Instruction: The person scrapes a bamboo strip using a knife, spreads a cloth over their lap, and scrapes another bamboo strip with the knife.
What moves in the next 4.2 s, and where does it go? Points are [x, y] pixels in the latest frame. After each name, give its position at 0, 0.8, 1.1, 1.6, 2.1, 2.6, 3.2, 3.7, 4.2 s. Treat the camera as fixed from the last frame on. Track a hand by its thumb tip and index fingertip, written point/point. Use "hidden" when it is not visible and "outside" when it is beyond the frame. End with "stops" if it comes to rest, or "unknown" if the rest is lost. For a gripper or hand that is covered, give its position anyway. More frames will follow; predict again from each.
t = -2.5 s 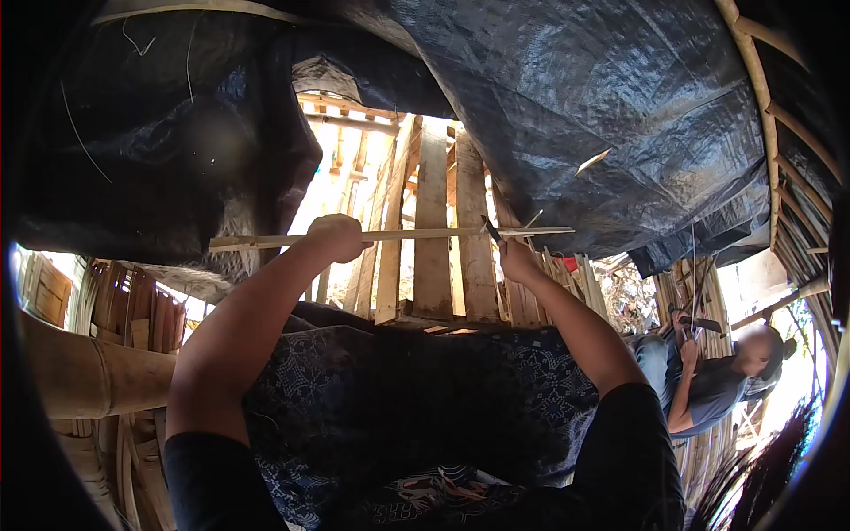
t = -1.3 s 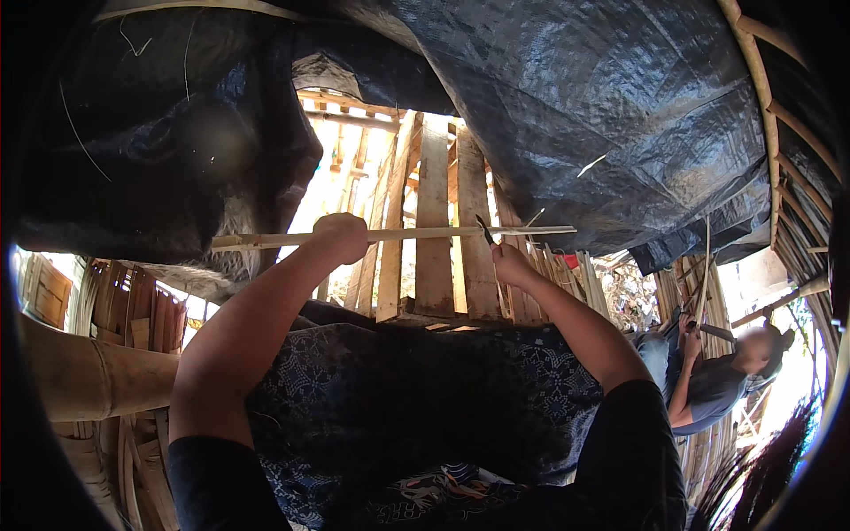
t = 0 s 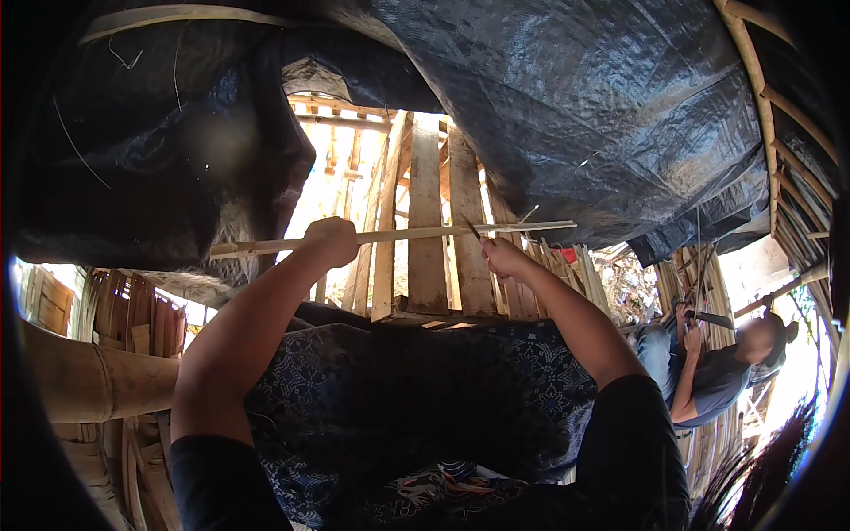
small knife with pink handle: [477, 235] [475, 235] [491, 226] [482, 232] [484, 237] [491, 234] [494, 230] [477, 238] [459, 247]
left hand: [353, 243]/[342, 242] [373, 245]/[342, 246] [381, 246]/[343, 245] [379, 248]/[340, 248] [376, 249]/[337, 249] [370, 257]/[341, 247] [365, 236]/[346, 232] [367, 250]/[355, 226] [416, 238]/[415, 213]
right hand: [481, 240]/[481, 261] [481, 240]/[484, 262] [493, 231]/[499, 242] [483, 238]/[489, 251] [486, 243]/[495, 267] [488, 235]/[495, 235] [494, 242]/[497, 244] [459, 265]/[467, 264] [464, 267]/[471, 270]

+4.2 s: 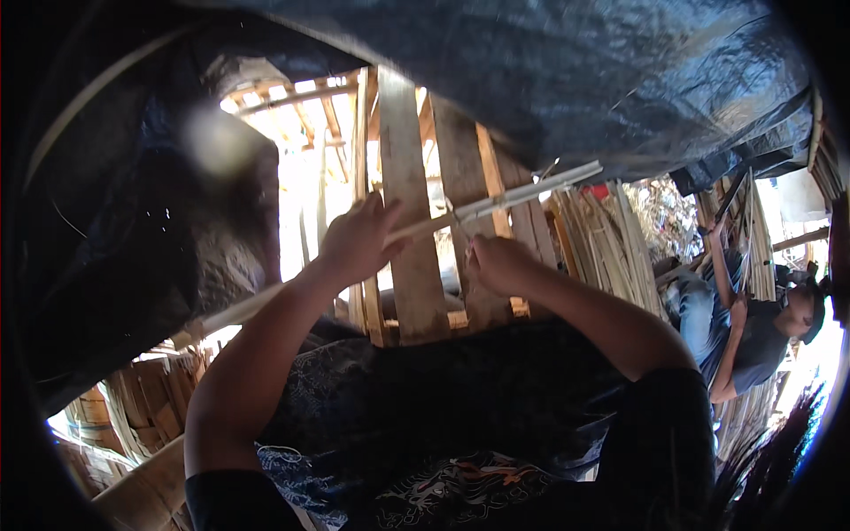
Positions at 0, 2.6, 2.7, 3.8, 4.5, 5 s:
left hand: [401, 239]/[394, 206] [389, 254]/[361, 261] [389, 253]/[361, 261] [387, 248]/[361, 254] stops

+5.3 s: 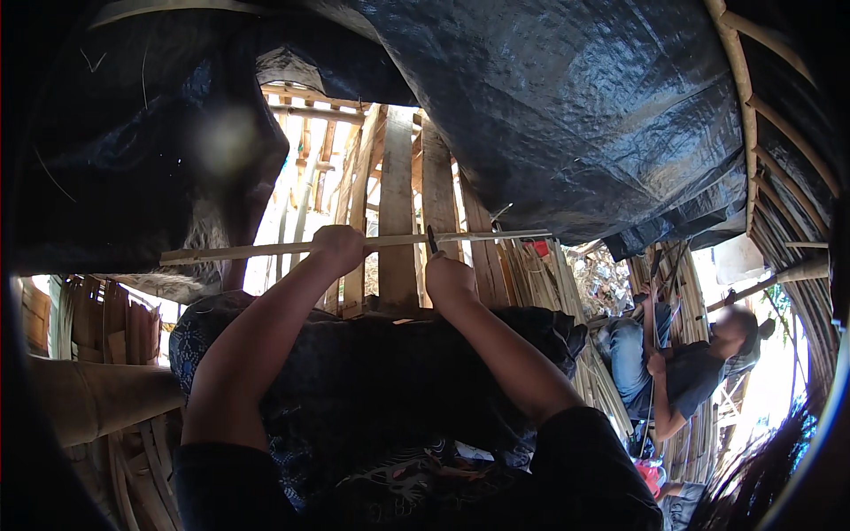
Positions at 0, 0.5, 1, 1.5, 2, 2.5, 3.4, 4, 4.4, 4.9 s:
long pale bamboo strip: [368, 243] [369, 243] [365, 242] [365, 242] [357, 247] [351, 251] [373, 250] [373, 255] [372, 252] [376, 247]
small knife with pink handle: [433, 244] [434, 235] [434, 237] [447, 244] [450, 250] [422, 245] [400, 249] [436, 250] [397, 252] [416, 240]
left hand: [374, 252]/[349, 251] [375, 250]/[352, 251] [376, 249]/[351, 252] [375, 250]/[350, 252] [378, 247]/[348, 225] [350, 260]/[329, 244] [358, 258]/[359, 246] [360, 260]/[359, 250] [359, 259]/[356, 251] [364, 260]/[353, 260]
right hand: [436, 265]/[442, 260] [436, 261]/[440, 257] [436, 263]/[440, 260] [454, 268]/[458, 265] [455, 264]/[459, 259] [435, 256]/[438, 254] [409, 267]/[418, 278] [431, 264]/[438, 277] [409, 267]/[418, 276] [419, 257]/[427, 272]

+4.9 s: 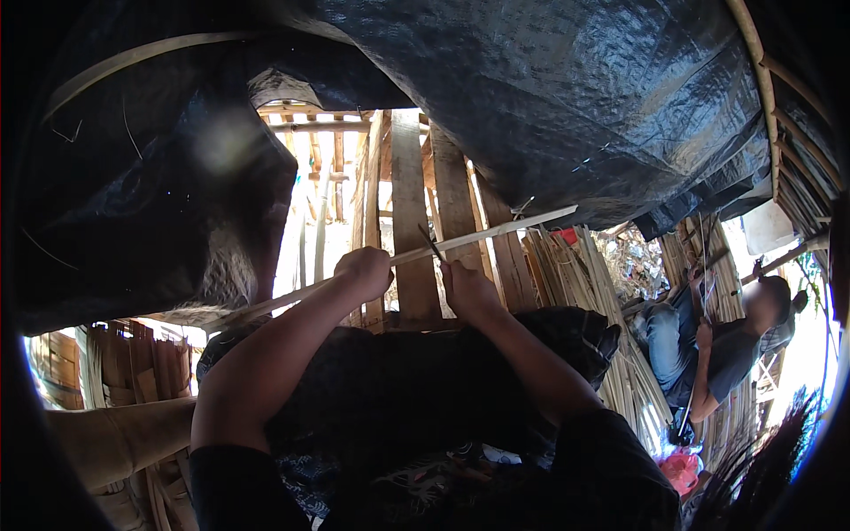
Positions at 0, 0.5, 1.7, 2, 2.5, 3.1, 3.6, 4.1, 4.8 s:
small knife with pink handle: [436, 250] [420, 259] [446, 249] [448, 249] [456, 244] [472, 238] [492, 231] [494, 239] [432, 257]
right hand: [441, 268]/[451, 280] [429, 276]/[440, 286] [456, 263]/[465, 276] [456, 265]/[467, 278] [463, 259]/[472, 268] [476, 250]/[485, 260] [492, 241]/[501, 252] [496, 249]/[506, 257] [447, 272]/[457, 278]

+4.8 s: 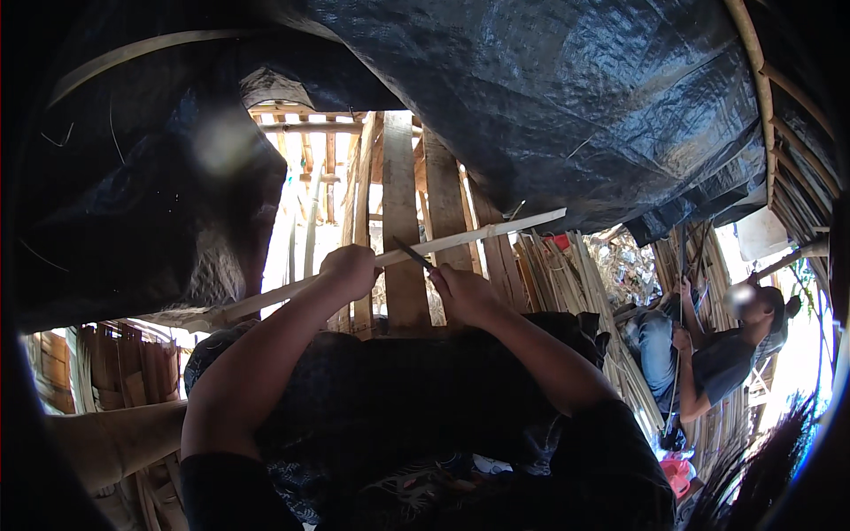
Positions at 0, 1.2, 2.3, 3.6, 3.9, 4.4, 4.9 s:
small knife with pink handle: [420, 259] [481, 237] [433, 254] [437, 247] [434, 249] [423, 261] [432, 246]
right hand: [435, 274]/[445, 281] [484, 252]/[492, 258] [454, 274]/[457, 263] [455, 281]/[459, 240] [451, 291]/[449, 250] [435, 296]/[429, 261] [438, 284]/[435, 254]

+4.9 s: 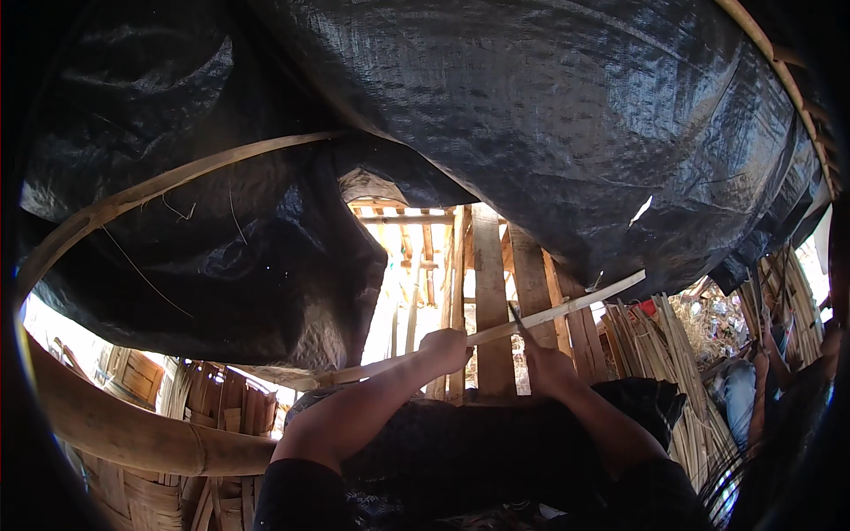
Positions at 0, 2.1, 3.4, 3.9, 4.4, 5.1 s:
small knife with pink handle: [519, 324] [507, 339] [518, 334] [508, 341] [530, 326] [544, 322]
right hand: [525, 358]/[523, 331] [518, 361]/[514, 343] [529, 353]/[532, 347] [519, 359]/[520, 351] [537, 343]/[540, 340] [548, 336]/[552, 337]

